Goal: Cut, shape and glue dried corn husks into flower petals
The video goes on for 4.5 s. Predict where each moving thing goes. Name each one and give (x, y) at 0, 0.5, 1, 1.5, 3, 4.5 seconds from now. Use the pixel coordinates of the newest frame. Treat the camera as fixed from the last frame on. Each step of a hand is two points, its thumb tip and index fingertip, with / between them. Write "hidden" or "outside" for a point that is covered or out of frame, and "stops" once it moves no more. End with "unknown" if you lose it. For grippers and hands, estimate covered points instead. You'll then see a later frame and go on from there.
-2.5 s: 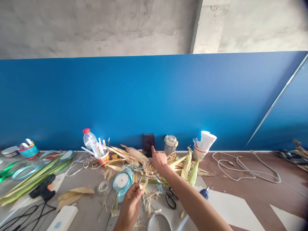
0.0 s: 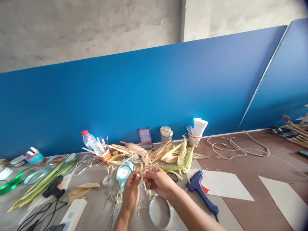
small dried corn husk petal piece: (141, 175) (139, 174) (138, 173) (138, 174) (136, 170) (139, 168)
right hand: (143, 173)/(147, 177) (150, 167)/(151, 170) (141, 175)/(140, 181) (139, 182)/(141, 182) (150, 183)/(150, 187) (159, 192)/(156, 191)

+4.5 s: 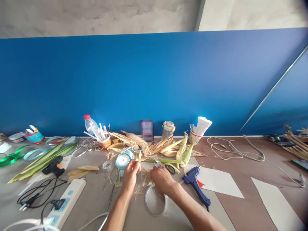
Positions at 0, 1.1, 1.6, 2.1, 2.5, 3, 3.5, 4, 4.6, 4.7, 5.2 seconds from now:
small dried corn husk petal piece: (140, 157) (128, 155) (134, 159) (142, 162) (157, 159) (158, 179) (161, 179) (151, 186) (149, 180) stops
left hand: (139, 162)/(139, 164) (129, 159)/(129, 160) (135, 161)/(134, 163) (143, 164)/(143, 167) (150, 170)/(151, 174) (137, 161)/(139, 165) (137, 167)/(139, 165) (138, 164)/(136, 164) (137, 163)/(139, 163) (136, 162)/(138, 162) (134, 161)/(136, 160)
right hand: (155, 181)/(153, 179) (163, 159)/(160, 163) (158, 163)/(154, 166) (149, 171)/(147, 168) (156, 160)/(158, 165) (162, 185)/(164, 189) (166, 189)/(166, 190) (156, 190)/(157, 195) (156, 187)/(151, 183) (157, 184)/(152, 178) (160, 161)/(157, 157)

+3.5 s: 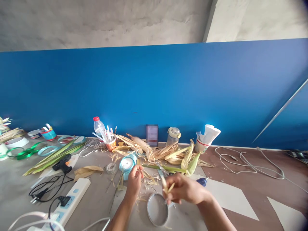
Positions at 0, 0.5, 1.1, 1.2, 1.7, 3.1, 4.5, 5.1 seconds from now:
small dried corn husk petal piece: (166, 186) (154, 193) (153, 186) (153, 186) (153, 186) (153, 186) (154, 185) (157, 167)
left hand: (141, 171)/(143, 170) (142, 169)/(141, 168) (142, 167)/(143, 167) (141, 166)/(142, 166) (138, 165)/(141, 164) (141, 167)/(143, 165) (140, 166)/(143, 171) (152, 174)/(156, 174)
right hand: (170, 197)/(170, 199) (160, 198)/(160, 203) (159, 195)/(154, 190) (161, 191)/(155, 185) (164, 167)/(162, 163) (160, 196)/(157, 179) (159, 191)/(158, 192) (155, 170)/(158, 170)

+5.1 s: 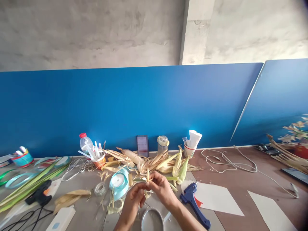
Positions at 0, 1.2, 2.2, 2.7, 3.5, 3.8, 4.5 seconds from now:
small dried corn husk petal piece: (148, 179) (136, 181) (140, 183) (137, 179) (135, 180) (136, 180) (135, 182)
left hand: (143, 188)/(148, 187) (139, 183)/(140, 185) (140, 184)/(139, 182) (137, 183)/(137, 182) (135, 183)/(136, 183) stops
right hand: (146, 183)/(149, 182) (148, 186)/(149, 189) (174, 175)/(167, 171) (166, 189)/(162, 185) (169, 190)/(161, 185) (162, 190)/(155, 179) (159, 198)/(155, 199)

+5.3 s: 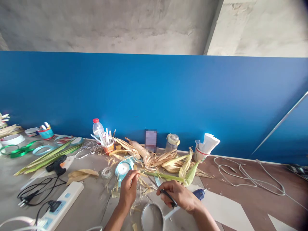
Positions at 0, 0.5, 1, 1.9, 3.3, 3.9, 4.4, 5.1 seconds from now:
black-handled scissors: (163, 191) (162, 191) (162, 192) (163, 190) (161, 190) (162, 187) (159, 165) (149, 148)
right hand: (163, 195)/(158, 198) (164, 196)/(158, 198) (162, 196)/(158, 199) (164, 195)/(158, 195) (161, 192)/(157, 198) (164, 189)/(160, 193) (163, 168)/(159, 159) (153, 151)/(151, 143)

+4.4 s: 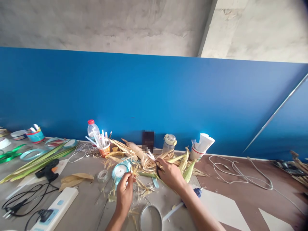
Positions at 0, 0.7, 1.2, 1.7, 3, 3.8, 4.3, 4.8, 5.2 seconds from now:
black-handled scissors: (156, 166) (147, 149) (163, 169) (161, 196) (161, 195) (161, 196) (161, 197) (164, 197) (164, 193)
right hand: (160, 168)/(156, 160) (151, 152)/(148, 144) (161, 175)/(157, 172) (163, 204)/(158, 204) (161, 202)/(157, 204) (164, 204)/(159, 205) (164, 206)/(158, 205) (168, 207)/(160, 202) (170, 202)/(161, 199)

